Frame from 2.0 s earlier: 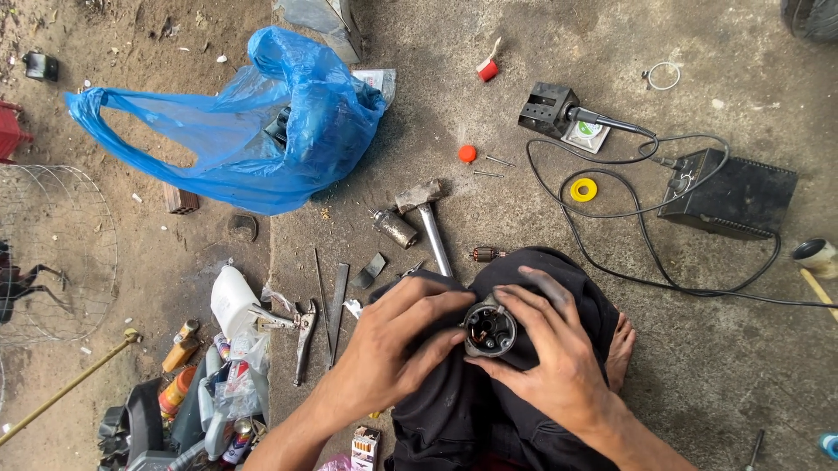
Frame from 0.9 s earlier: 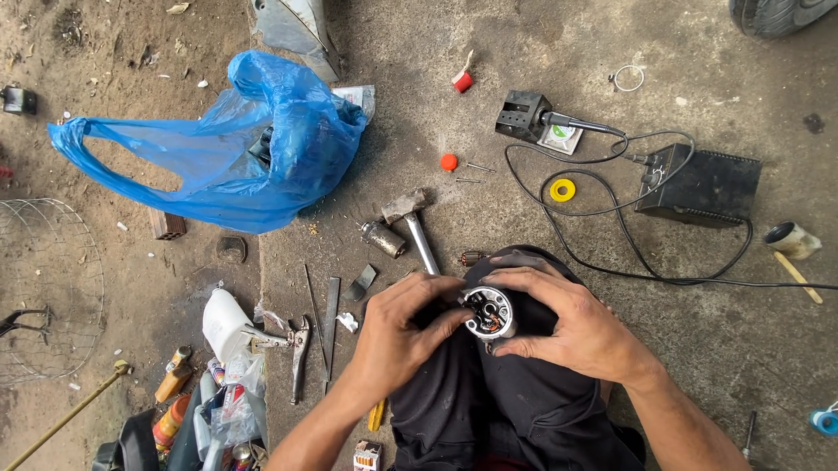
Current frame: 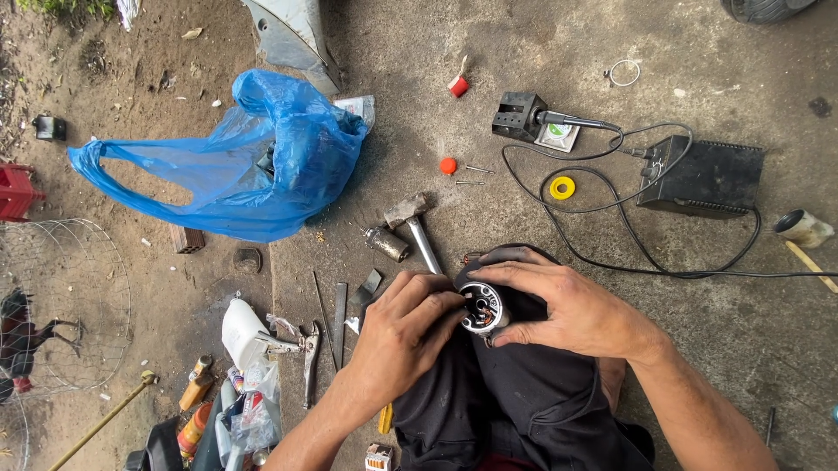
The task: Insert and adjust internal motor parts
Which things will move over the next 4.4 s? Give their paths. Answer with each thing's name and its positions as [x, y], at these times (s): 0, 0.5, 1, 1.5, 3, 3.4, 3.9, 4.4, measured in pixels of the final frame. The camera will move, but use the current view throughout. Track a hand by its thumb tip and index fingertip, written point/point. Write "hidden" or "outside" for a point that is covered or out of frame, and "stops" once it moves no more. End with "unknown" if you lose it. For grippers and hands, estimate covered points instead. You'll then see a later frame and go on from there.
left hand: [466, 314]/[465, 298] [463, 309]/[463, 296] [461, 319]/[471, 300] [450, 323]/[467, 305] [486, 363]/[483, 335] [476, 355]/[483, 329] [466, 348]/[486, 323] [468, 347]/[488, 322]
right hand: [496, 348]/[470, 276] [491, 347]/[476, 287] [523, 318]/[487, 302] [525, 316]/[479, 306] [501, 358]/[497, 341] [516, 349]/[490, 342] [520, 349]/[490, 335] [514, 338]/[495, 334]

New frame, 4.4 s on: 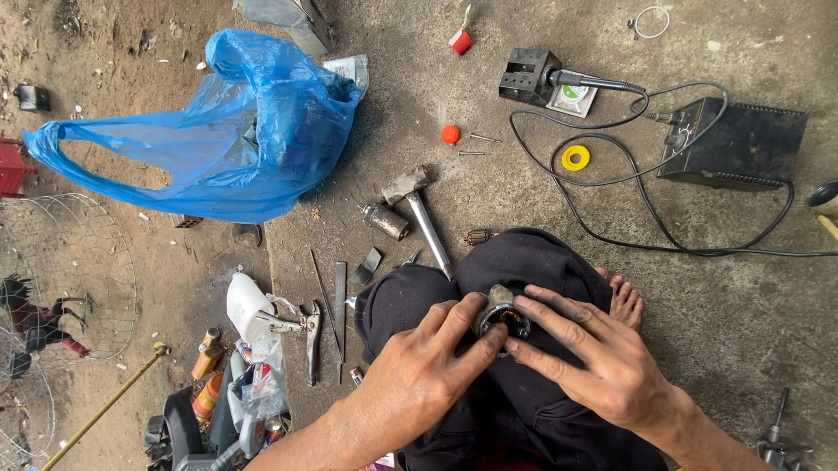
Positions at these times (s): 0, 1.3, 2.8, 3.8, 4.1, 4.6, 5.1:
right hand: [527, 345]/[506, 341] [505, 351]/[508, 341] [512, 358]/[507, 344] [513, 347]/[518, 336] [512, 349]/[517, 337] [513, 344]/[521, 346] [508, 349]/[511, 333]

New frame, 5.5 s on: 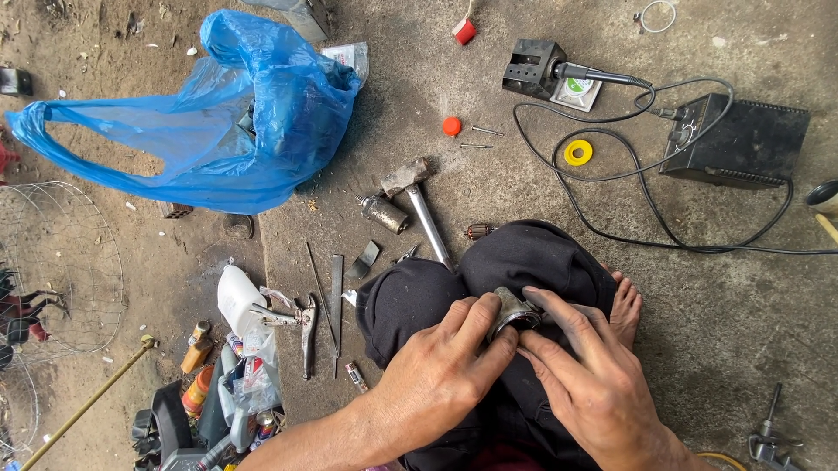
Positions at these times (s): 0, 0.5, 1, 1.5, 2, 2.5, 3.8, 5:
right hand: [524, 346]/[514, 326] [519, 357]/[523, 332] [520, 354]/[521, 332] [518, 352]/[524, 327] [517, 356]/[522, 325] [520, 352]/[526, 330] [519, 355]/[525, 334] [531, 351]/[525, 338]

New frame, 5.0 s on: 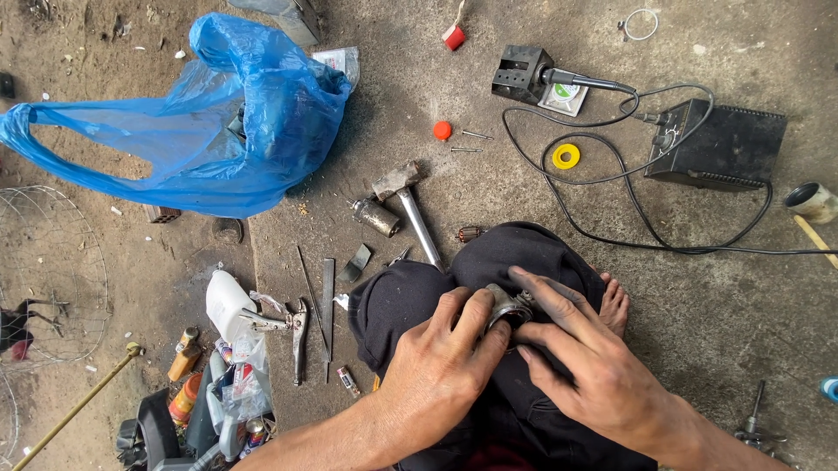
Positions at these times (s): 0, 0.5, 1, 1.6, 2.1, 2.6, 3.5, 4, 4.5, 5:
left hand: [496, 340]/[501, 321] [493, 340]/[502, 320] [493, 339]/[499, 321] [494, 341]/[497, 323] [501, 355]/[498, 319] [507, 344]/[493, 342] [500, 359]/[496, 348] [480, 369]/[495, 344] [472, 362]/[489, 332] [474, 356]/[490, 326]
right hand: [520, 348]/[514, 336] [515, 349]/[511, 334] [508, 354]/[512, 331] [506, 354]/[511, 330] [503, 354]/[534, 304] [492, 353]/[521, 317] [493, 354]/[526, 312] [504, 354]/[502, 334] [504, 356]/[504, 337] [504, 352]/[508, 343]

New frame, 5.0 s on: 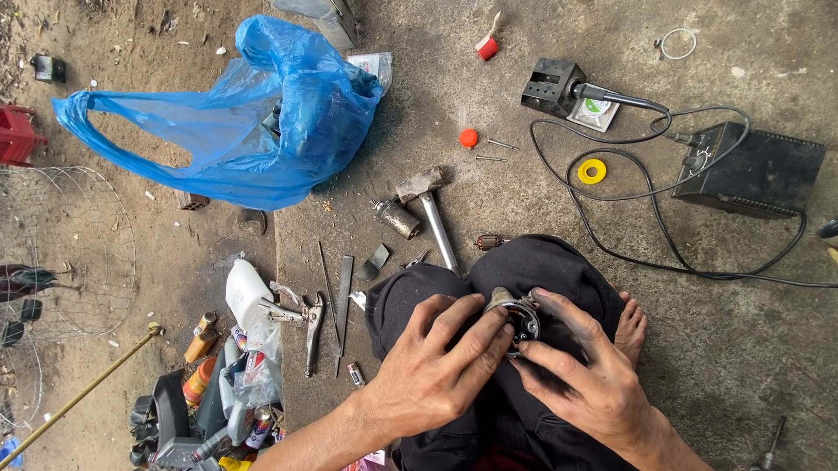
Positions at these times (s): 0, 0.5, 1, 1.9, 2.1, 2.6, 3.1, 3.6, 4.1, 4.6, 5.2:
left hand: [491, 356]/[508, 328] [490, 354]/[504, 333] [486, 357]/[495, 335] [499, 366]/[517, 342] [500, 363]/[516, 343] [507, 355]/[518, 344] [498, 353]/[509, 334] [504, 353]/[510, 330] [501, 355]/[505, 335] [501, 345]/[504, 334] [501, 339]/[505, 330]
right hand: [519, 357]/[523, 348] [518, 361]/[521, 347] [511, 373]/[511, 338] [524, 341]/[527, 333] [522, 337]/[527, 333] [540, 357]/[528, 328] [525, 364]/[529, 340] [521, 363]/[525, 342] [520, 365]/[529, 349] [519, 362]/[526, 346] [528, 358]/[522, 346]

